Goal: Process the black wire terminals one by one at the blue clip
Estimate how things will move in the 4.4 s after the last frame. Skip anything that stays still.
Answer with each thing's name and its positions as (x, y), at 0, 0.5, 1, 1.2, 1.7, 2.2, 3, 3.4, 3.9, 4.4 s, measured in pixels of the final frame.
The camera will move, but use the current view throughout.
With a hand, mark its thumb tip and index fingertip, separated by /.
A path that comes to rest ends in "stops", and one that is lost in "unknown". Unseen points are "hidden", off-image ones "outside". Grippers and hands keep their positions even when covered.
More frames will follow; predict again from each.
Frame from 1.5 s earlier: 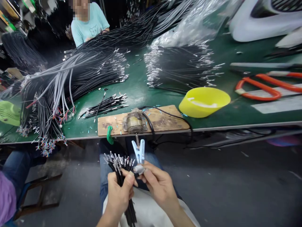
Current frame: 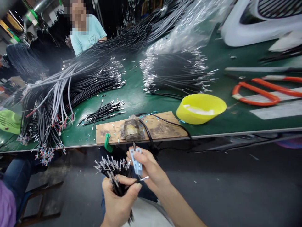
bundle of black wires: (116, 179) (116, 180) (117, 184) (121, 187) (122, 193) (122, 192) (122, 190) (122, 187) (119, 185) (114, 183)
left hand: (137, 183)/(137, 186) (137, 182)/(136, 186) (138, 191)/(135, 191) (133, 188)/(135, 191) (140, 195)/(142, 195) (145, 196)/(141, 198) (133, 188)/(138, 198) (137, 184)/(139, 197) (140, 190)/(140, 195) (136, 187)/(137, 189)
right hand: (132, 152)/(133, 158) (133, 151)/(131, 157) (144, 161)/(146, 172) (147, 182)/(141, 181) (141, 179)/(148, 190) (135, 184)/(139, 197) (139, 183)/(137, 191) (139, 177)/(143, 190) (142, 180)/(138, 187) (135, 147)/(131, 158)

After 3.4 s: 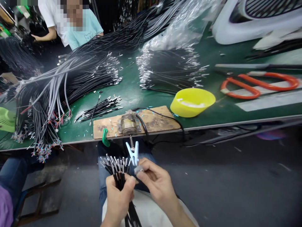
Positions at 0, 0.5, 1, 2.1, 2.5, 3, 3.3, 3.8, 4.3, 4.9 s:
bundle of black wires: (119, 178) (117, 176) (111, 175) (122, 183) (124, 183) (118, 181) (120, 179) (118, 176) (116, 174) (110, 177)
left hand: (133, 174)/(135, 187) (137, 180)/(136, 185) (133, 177)/(133, 179) (132, 185)/(140, 185) (137, 188)/(142, 196) (133, 180)/(135, 185) (132, 176)/(134, 182) (132, 177)/(132, 184) (132, 178)/(138, 187) (131, 182)/(133, 181)
right hand: (135, 168)/(140, 180) (138, 170)/(135, 177) (132, 139)/(128, 150) (135, 174)/(135, 175) (129, 176)/(134, 187) (132, 168)/(134, 180) (135, 169)/(133, 181) (131, 169)/(135, 176) (138, 172)/(135, 177) (134, 142)/(133, 157)

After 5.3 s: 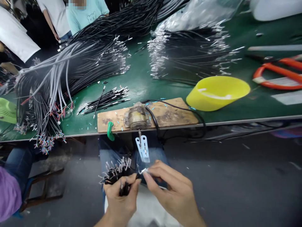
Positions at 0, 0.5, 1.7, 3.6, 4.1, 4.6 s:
bundle of black wires: (121, 180) (127, 184) (120, 167) hidden hidden (124, 174)
left hand: (137, 181)/(142, 181) (143, 185)/(142, 197) (141, 170)/(143, 172) unknown
right hand: (146, 171)/(148, 184) (144, 186)/(141, 180) (138, 137)/(145, 149) unknown

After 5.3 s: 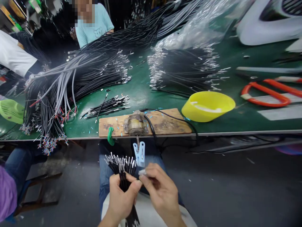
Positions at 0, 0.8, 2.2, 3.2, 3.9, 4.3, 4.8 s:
bundle of black wires: (124, 178) (113, 175) (121, 178) (117, 172) (112, 169) (116, 168) (116, 172)
left hand: (138, 178)/(138, 187) (136, 182)/(135, 183) (132, 179)/(134, 191) (135, 180)/(135, 183) (130, 173)/(132, 174) (135, 173)/(137, 174) (134, 178)/(138, 178)
right hand: (141, 171)/(143, 183) (141, 142)/(130, 153) (139, 179)/(142, 176) (145, 176)/(137, 180) (138, 140)/(128, 146) (139, 138)/(132, 145) (145, 142)/(143, 156)

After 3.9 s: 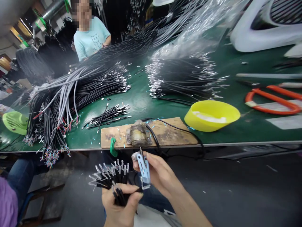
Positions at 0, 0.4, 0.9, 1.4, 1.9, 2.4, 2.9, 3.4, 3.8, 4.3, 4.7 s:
bundle of black wires: (116, 185) (121, 184) (121, 189) (131, 197) (128, 195) (130, 195) (125, 192) (124, 183) (124, 185) (130, 197) (125, 197)
left hand: (135, 190)/(137, 192) (141, 190)/(143, 191) (140, 196)/(145, 197) (152, 208)/(158, 215) (142, 198)/(146, 211) (147, 200)/(143, 207) (145, 201)/(142, 200) (145, 188)/(144, 194) (148, 196)/(147, 198) (145, 199)/(152, 207) (143, 201)/(145, 213)
right hand: (142, 154)/(132, 159) (142, 152)/(136, 159) (150, 155)/(148, 170) (141, 200)/(143, 208) (145, 192)/(144, 204) (147, 186)/(151, 200) (143, 178)/(143, 184) (138, 156)/(146, 170) (150, 153)/(149, 171) (142, 191)/(145, 196) (145, 190)/(147, 209)

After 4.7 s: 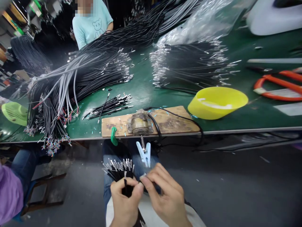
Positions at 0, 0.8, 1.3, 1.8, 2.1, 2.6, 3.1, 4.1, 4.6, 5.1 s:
bundle of black wires: (125, 180) (128, 176) (129, 176) (129, 177) (128, 178) (128, 177) (125, 180) (124, 175) (131, 183) (128, 180)
left hand: (142, 184)/(143, 195) (138, 176)/(140, 186) (137, 174)/(140, 186) (147, 186)/(146, 195) (147, 191)/(146, 197) (139, 173)/(141, 189) (150, 190)/(147, 191) (147, 183)/(146, 183) (148, 191)/(156, 197) (140, 180)/(148, 197)
right hand: (145, 173)/(146, 190) (145, 169)/(148, 181) (142, 171)/(143, 181) (154, 179)/(152, 190) (146, 180)/(152, 191) (146, 175)/(146, 184) (153, 148)/(147, 160) (159, 147)/(162, 165) (147, 183)/(147, 194) (147, 176)/(145, 189)

